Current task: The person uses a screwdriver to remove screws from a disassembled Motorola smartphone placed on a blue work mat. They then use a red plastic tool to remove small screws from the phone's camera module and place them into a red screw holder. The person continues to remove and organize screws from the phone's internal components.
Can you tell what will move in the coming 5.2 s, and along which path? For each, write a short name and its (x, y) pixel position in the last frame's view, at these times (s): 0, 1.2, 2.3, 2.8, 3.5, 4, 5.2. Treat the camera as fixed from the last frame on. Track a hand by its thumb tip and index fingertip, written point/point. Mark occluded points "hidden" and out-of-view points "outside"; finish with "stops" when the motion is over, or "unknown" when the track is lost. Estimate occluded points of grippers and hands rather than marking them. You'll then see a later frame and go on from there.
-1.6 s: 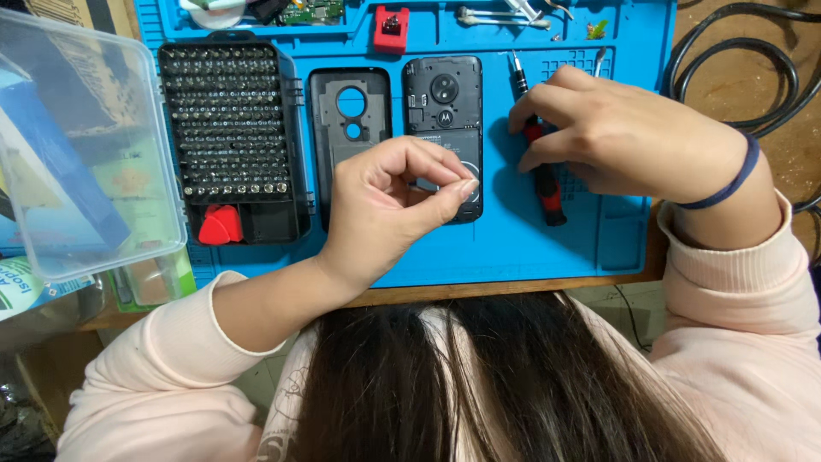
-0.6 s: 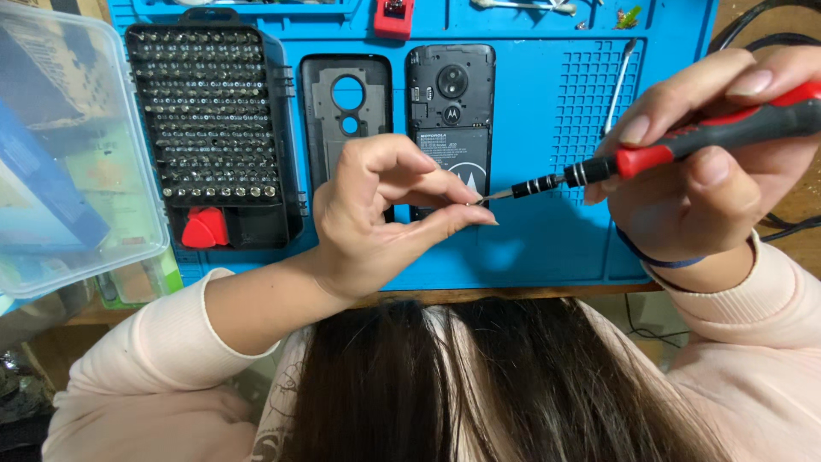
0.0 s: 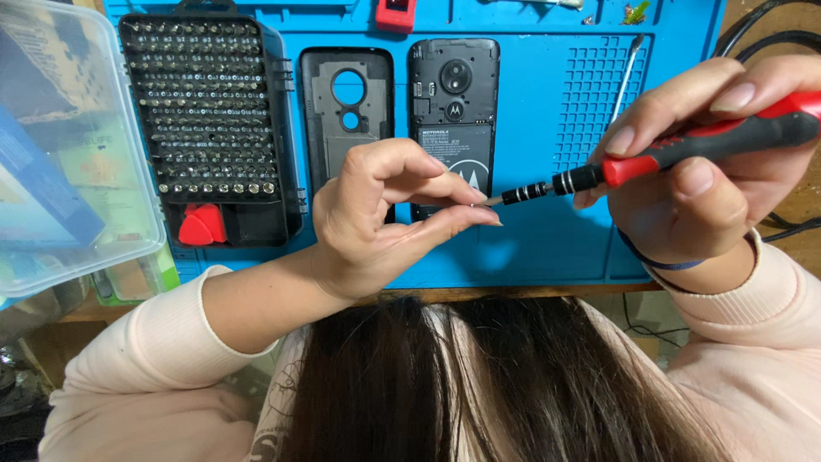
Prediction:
red and black screwdriver: (673, 153) (675, 154) (683, 163) (719, 117) (557, 100) (538, 104) (460, 152)
tiny screw: (473, 205) (473, 206) (483, 194) (522, 138) hidden hidden hidden
left hand: (488, 220)/(430, 172) (488, 218)/(423, 173) (492, 221)/(440, 160) (486, 214)/(475, 192) (464, 226)/(484, 207) (464, 227)/(485, 209) (468, 106)/(517, 81)
right hand: (690, 159)/(722, 108) (694, 164)/(725, 118) (703, 170)/(744, 126) (796, 117)/(796, 55) (498, 120)/(552, 70) (479, 127)/(525, 82) (477, 151)/(450, 80)

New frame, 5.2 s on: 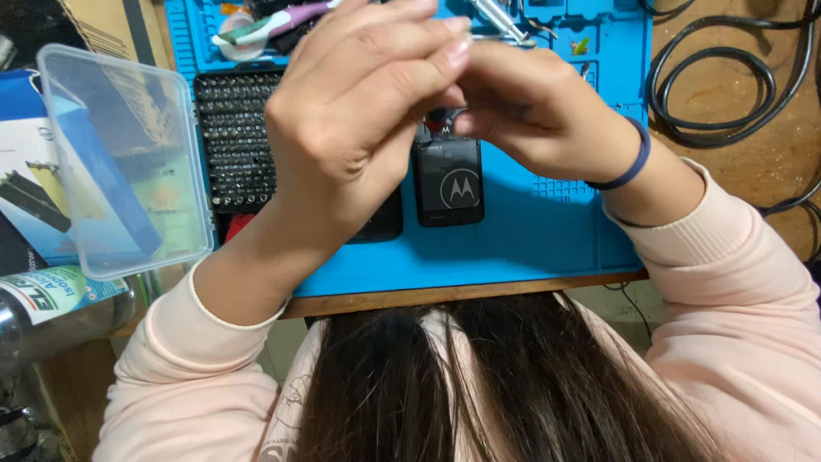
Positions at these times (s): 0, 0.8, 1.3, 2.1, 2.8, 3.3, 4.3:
red and black screwdriver: (443, 115) (446, 107) (439, 113) (438, 118) (438, 115) (441, 123) (495, 76)
left hand: (440, 71)/(466, 50) (439, 59)/(484, 58) (456, 80)/(481, 57) (433, 78)/(483, 67) (450, 76)/(474, 66) (459, 71)/(481, 69) (427, 48)/(434, 1)
right hand: (457, 124)/(434, 77) (447, 118)/(465, 104) (438, 134)/(445, 105) (461, 128)/(438, 95) (452, 132)/(483, 75) (438, 129)/(437, 79) (441, 111)/(474, 72)

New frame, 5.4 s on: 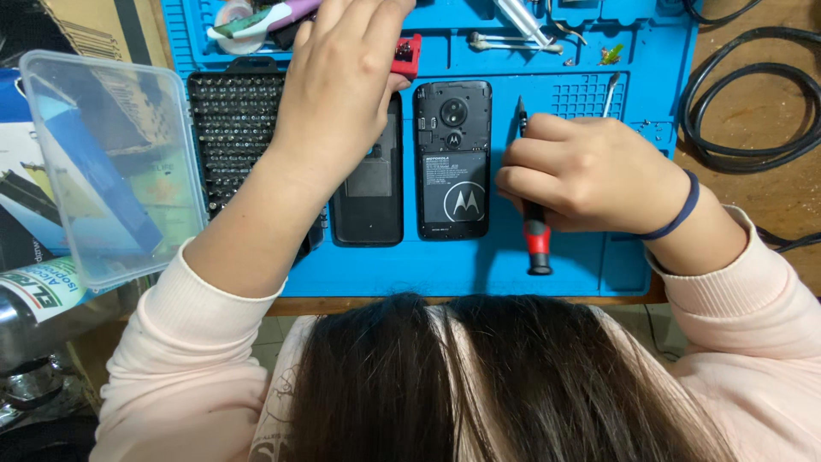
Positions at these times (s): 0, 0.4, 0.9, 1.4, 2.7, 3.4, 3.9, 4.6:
red and black screwdriver: (532, 199) (522, 194) (521, 186) (516, 187) (501, 193) stops
red magnetic screw holder: (405, 56) (405, 58) (402, 65) (441, 149) (489, 160) (485, 164) stops
left hand: (390, 72)/outside (395, 79)/(412, 6) (403, 85)/outside (445, 173)/(451, 40) (458, 169)/(474, 144) (465, 165)/(474, 140) (459, 166)/(466, 147) (452, 160)/(460, 154)
right hand: (514, 183)/(515, 179) (509, 190)/(511, 178) (499, 193)/(507, 178) (526, 191)/(500, 177) (496, 182)/(523, 131) (486, 179)/(505, 145) (484, 183)/(506, 148) (488, 188)/(517, 142)

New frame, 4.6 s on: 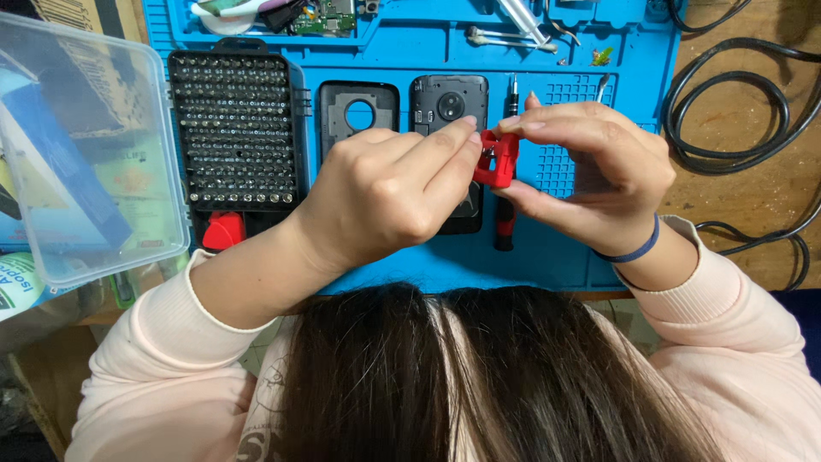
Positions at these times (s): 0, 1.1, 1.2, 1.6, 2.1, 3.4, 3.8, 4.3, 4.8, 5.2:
red and black screwdriver: (507, 190) (507, 190) (507, 190) (507, 190) (507, 190) (670, 90) (679, 93) (678, 103) (683, 102) (686, 115)
red magnetic screw holder: (496, 158) (477, 48) (464, 37) (435, 34) stops
left hand: (464, 150)/(469, 145) (441, 136)/(422, 162) (446, 138)/(424, 159) (449, 138)/(428, 155) (435, 122)/(435, 141) (468, 139)/(482, 133) (470, 140)/(491, 131) stops
right hand: (495, 181)/(528, 133) (471, 84)/(475, 26) (459, 72)/(459, 24) (452, 56)/(435, 24) (548, 191)/(512, 178) (722, 77)/(715, 49) (726, 87)/(722, 62) (731, 101)/(723, 71) (734, 96)/(734, 64) (738, 117)/(744, 75)

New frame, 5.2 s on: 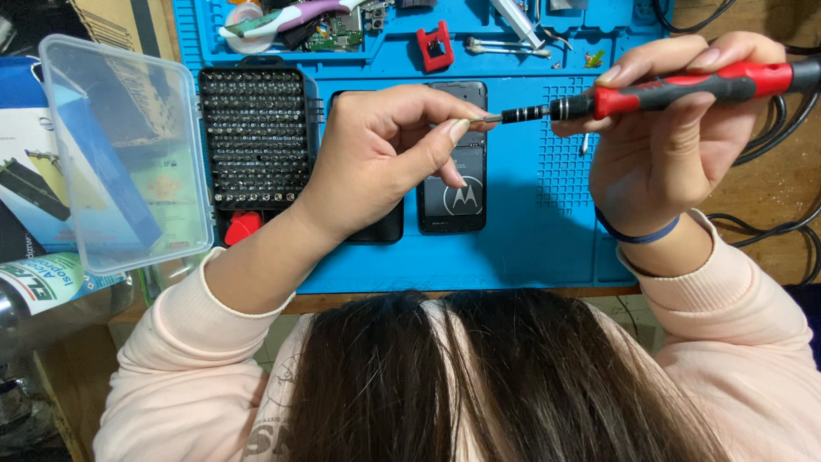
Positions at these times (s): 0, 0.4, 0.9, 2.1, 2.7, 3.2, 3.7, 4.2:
red and black screwdriver: (648, 96) (653, 109) (663, 90) (689, 81) (688, 78) stops
left hand: (462, 127)/(482, 125) (460, 128)/(480, 125) (454, 112)/(484, 111) outside outside outside stops
right hand: (700, 99)/(704, 63) (696, 128)/(715, 83) (703, 94)/(720, 56) (750, 77)/(764, 45) (742, 77)/(759, 44) (733, 72)/(750, 40) stops

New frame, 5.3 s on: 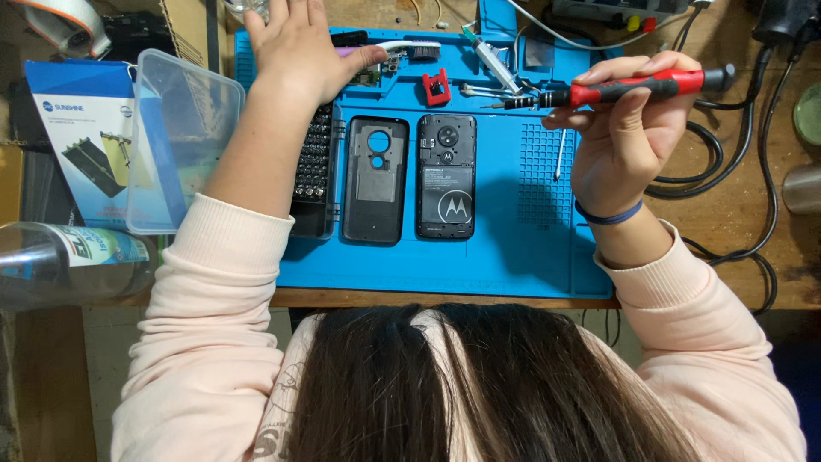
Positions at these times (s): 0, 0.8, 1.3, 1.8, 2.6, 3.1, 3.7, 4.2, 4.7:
red and black screwdriver: (609, 92) (606, 94) (594, 108) (518, 101) (469, 148) (463, 144) (440, 116) (437, 112) (419, 114)
left hand: (385, 52)/outside (385, 51)/outside (390, 89)/(336, 47) (445, 272)/(465, 242) (457, 264)/(472, 251) (455, 251)/(474, 237) (402, 144)/(400, 154) (404, 70)/(449, 69) (415, 74)/(442, 75)
right hand: (637, 87)/(649, 70) (634, 88)/(645, 73) (626, 98)/(647, 62) (522, 102)/(538, 89) (469, 174)/(473, 132) (462, 166)/(469, 129) (412, 139)/(437, 108) (411, 122)/(441, 96) (432, 130)/(419, 58)

